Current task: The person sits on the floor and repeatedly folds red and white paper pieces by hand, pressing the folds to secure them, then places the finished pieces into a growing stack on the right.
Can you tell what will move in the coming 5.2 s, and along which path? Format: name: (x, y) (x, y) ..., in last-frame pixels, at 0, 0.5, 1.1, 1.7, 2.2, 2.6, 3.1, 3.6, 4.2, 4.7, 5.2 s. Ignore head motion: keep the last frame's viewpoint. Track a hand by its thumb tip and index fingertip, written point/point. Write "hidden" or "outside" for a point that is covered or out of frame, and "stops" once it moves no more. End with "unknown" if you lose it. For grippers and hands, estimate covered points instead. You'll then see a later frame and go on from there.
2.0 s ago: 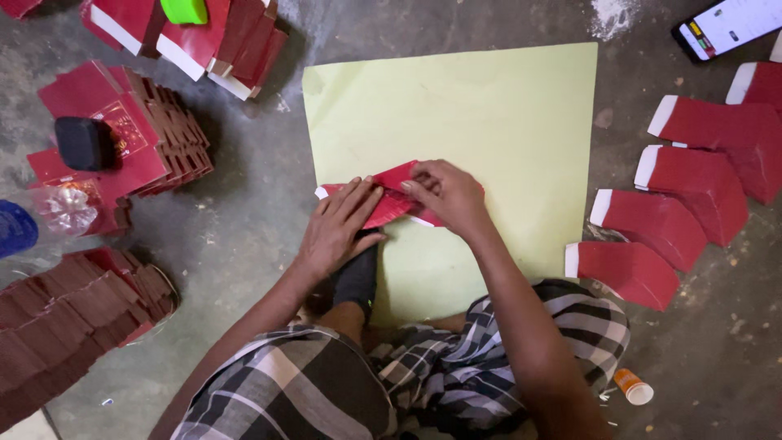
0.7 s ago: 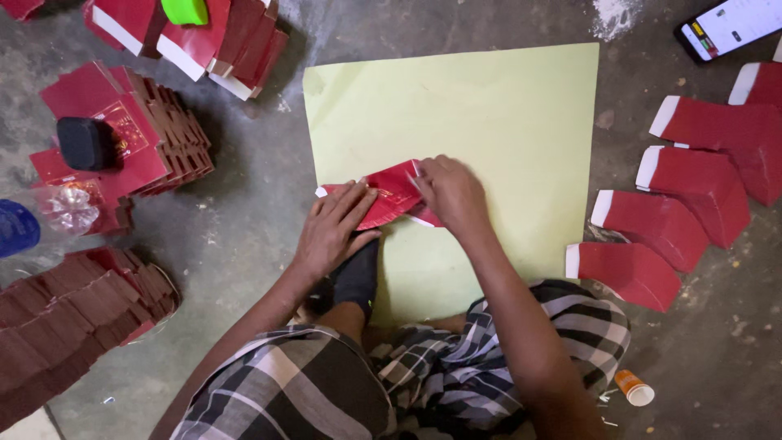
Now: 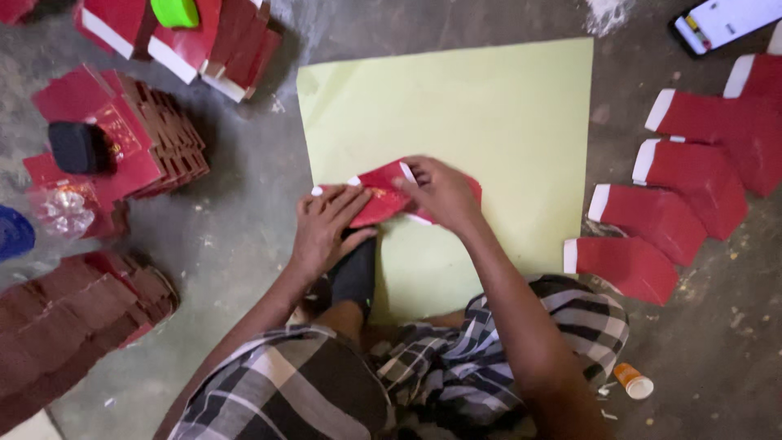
right hand: (402, 185)/(411, 166) (407, 183)/(412, 171) (401, 178)/(404, 167) (395, 182)/(401, 164) (385, 186)/(392, 169) (396, 176)/(397, 165) (394, 183)/(406, 166) (398, 179)/(402, 170) (395, 183)/(399, 168) stops

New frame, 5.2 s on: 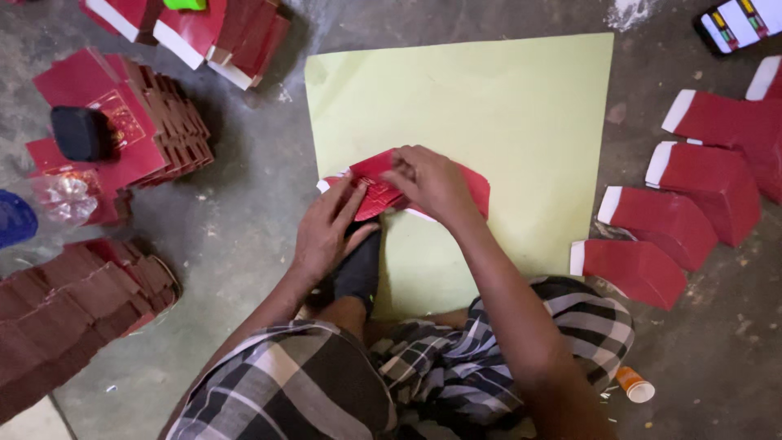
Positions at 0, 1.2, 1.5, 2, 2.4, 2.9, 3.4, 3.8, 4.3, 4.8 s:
left hand: (374, 231)/(361, 188) (363, 222)/(361, 193) (352, 218)/(362, 192) (350, 217)/(356, 190) (351, 219)/(356, 190) (354, 221)/(355, 192) (349, 220)/(352, 189) stops
right hand: (394, 175)/(402, 162) (389, 179)/(396, 164) (382, 179)/(391, 161) (380, 179)/(384, 159) (387, 178)/(389, 159) (386, 177)/(386, 160) (380, 172)/(384, 157) (376, 172)/(379, 161) (372, 174)/(381, 159) (370, 175)/(378, 158)

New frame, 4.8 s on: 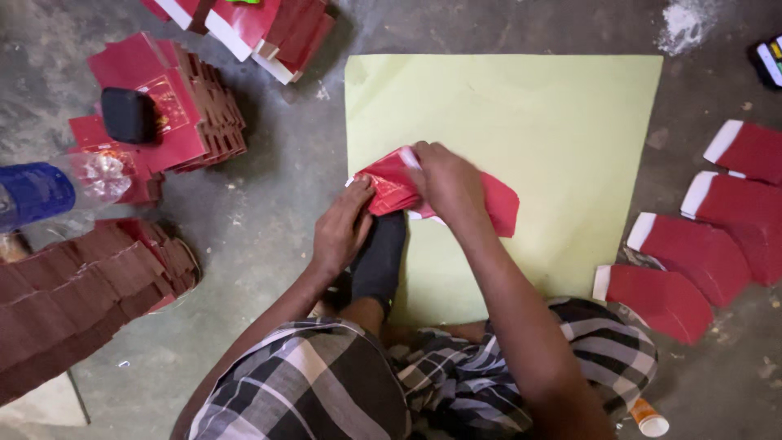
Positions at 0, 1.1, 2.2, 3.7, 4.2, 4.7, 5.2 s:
bundle of red and white paper pieces: (412, 185) (426, 181) (446, 196) (459, 206) stops
left hand: (371, 209)/(373, 183) (374, 194)/(365, 162) (408, 188)/(387, 150) (435, 207)/(434, 173) (436, 206)/(435, 171) (450, 218)/(465, 175) (447, 230)/(478, 190)
right hand: (397, 169)/(406, 153) (397, 169)/(400, 155) (479, 224)/(516, 211) (497, 201)/(488, 188) (478, 210)/(486, 187) (482, 209)/(481, 186) (478, 214)/(488, 181)

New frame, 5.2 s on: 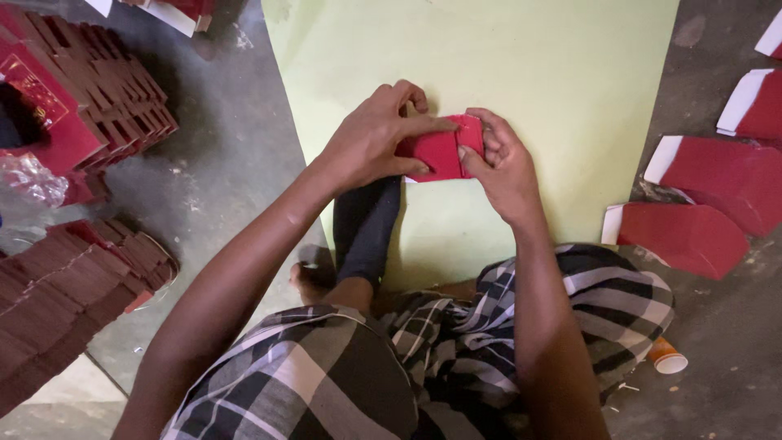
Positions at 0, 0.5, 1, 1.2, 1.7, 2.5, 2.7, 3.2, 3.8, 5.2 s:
bundle of red and white paper pieces: (440, 148) (440, 144) (409, 132) (418, 133) (394, 128) (442, 211) (433, 191) (416, 143) (413, 148) (403, 149)
left hand: (424, 179)/(453, 125) (413, 151)/(419, 103) (383, 162)/(386, 126) (406, 168)/(407, 104) (393, 150)/(382, 113) (435, 212)/(447, 206) (419, 201)/(428, 198) (400, 180)/(397, 119) (382, 141)/(389, 131) (391, 157)/(386, 112)
right hand: (461, 153)/(468, 111) (457, 149)/(466, 118) (469, 175)/(511, 135) (414, 198)/(453, 164) (435, 107)/(402, 78) (476, 191)/(510, 140) (479, 178)/(518, 131) (431, 210)/(492, 155) (406, 178)/(451, 116) (420, 204)/(425, 160)

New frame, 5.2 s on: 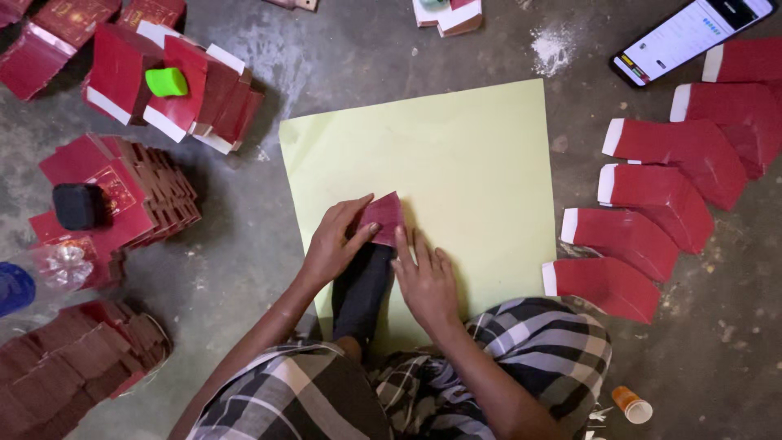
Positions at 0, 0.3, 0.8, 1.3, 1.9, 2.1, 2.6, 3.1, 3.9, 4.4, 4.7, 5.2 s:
left hand: (374, 225)/(370, 195) (378, 221)/(369, 188) (386, 226)/(379, 198) (376, 209)/(369, 202) (378, 219)/(374, 200) (380, 225)/(378, 202) (380, 219)/(371, 186) (384, 220)/(373, 189) (388, 216)/(379, 193) (383, 224)/(384, 206) (366, 213)/(375, 207) (379, 223)/(377, 212)
right hand: (398, 261)/(399, 227) (409, 259)/(396, 225) (396, 259)/(398, 229) (398, 247)/(403, 233) (390, 252)/(400, 227) (393, 252)/(397, 228) (410, 255)/(403, 226) (408, 253)/(403, 223) (399, 253)/(404, 227) (388, 262)/(402, 231) (443, 224)/(457, 188) (439, 217)/(445, 185)

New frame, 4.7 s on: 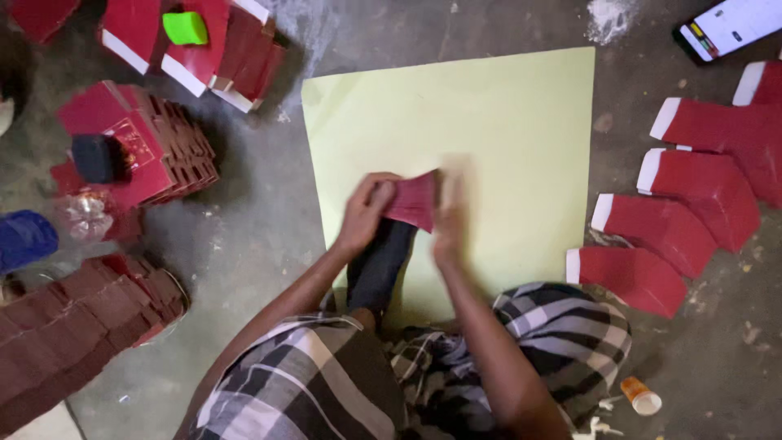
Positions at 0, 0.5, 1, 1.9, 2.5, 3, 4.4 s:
bundle of red and white paper pieces: (412, 200) (415, 206) (413, 204) (443, 231) (424, 235) (416, 228) (394, 192)
left hand: (382, 193)/(391, 188) (395, 205)/(394, 193) (409, 216)/(402, 192) (438, 250)/(430, 226) (428, 232)/(425, 224) (402, 234)/(413, 228) (373, 186)/(381, 182)
right hand: (464, 211)/(480, 174) (461, 203)/(467, 169) (459, 209)/(426, 182) (487, 186)/(449, 207) (453, 209)/(462, 184) (422, 221)/(461, 177) (419, 210)/(427, 173)

